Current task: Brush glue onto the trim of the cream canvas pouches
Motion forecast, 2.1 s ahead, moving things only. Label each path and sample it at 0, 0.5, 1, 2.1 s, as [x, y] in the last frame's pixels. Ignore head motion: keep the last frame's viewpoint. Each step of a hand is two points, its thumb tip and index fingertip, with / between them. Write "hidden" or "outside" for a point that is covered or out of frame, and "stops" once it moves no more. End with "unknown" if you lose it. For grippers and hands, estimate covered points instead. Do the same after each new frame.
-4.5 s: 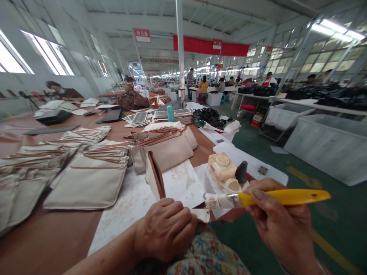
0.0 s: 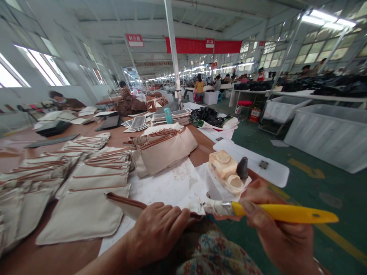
yellow-handled glue brush: [267, 212] [271, 203] [274, 197] [241, 182]
cream canvas pouch with brown trim: [140, 212] [194, 191] [155, 212] [189, 230]
left hand: [189, 225]/[187, 220] [189, 166]/[184, 172] [149, 176]/[143, 182] [200, 202]/[198, 205]

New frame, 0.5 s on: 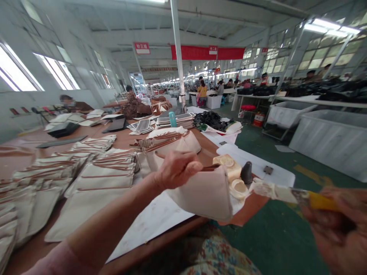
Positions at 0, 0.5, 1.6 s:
yellow-handled glue brush: [277, 205] [280, 200] [247, 184]
cream canvas pouch with brown trim: [201, 191] [161, 212] [195, 230]
left hand: [198, 166]/[191, 173] [155, 176]/[149, 182] [205, 203]/[204, 205]

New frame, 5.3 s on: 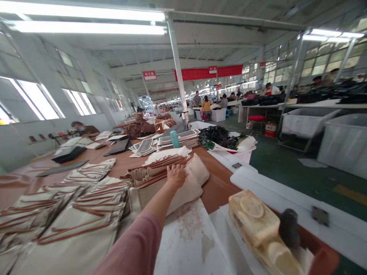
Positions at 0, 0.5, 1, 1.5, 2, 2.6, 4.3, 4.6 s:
cream canvas pouch with brown trim: [172, 191] [170, 203] [177, 247] outside outside outside outside outside
left hand: [188, 173]/[184, 168] [187, 181]/[184, 182] unknown

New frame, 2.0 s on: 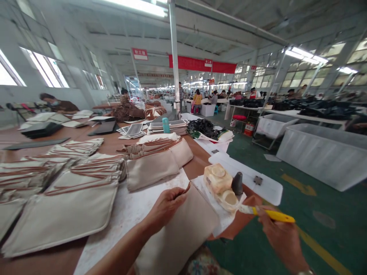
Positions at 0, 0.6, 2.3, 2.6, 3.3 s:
yellow-handled glue brush: [265, 214] [252, 199] hidden [272, 215] [247, 190]
cream canvas pouch with brown trim: [178, 233] [197, 247] [180, 201] [164, 232] [177, 226]
left hand: [190, 195]/[191, 200] [202, 211]/[208, 213] [160, 148]/[165, 175] [163, 190]/[157, 195] [187, 193]/[187, 198]
right hand: [258, 207]/[256, 208] [241, 194]/[239, 198] unknown

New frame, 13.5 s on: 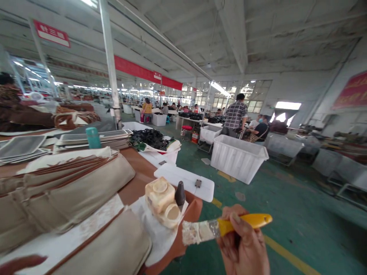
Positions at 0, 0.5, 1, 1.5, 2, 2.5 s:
yellow-handled glue brush: [228, 226] [207, 229] [190, 231] [162, 221] [161, 227] [183, 226]
cream canvas pouch with brown trim: [106, 248] outside outside hidden hidden hidden

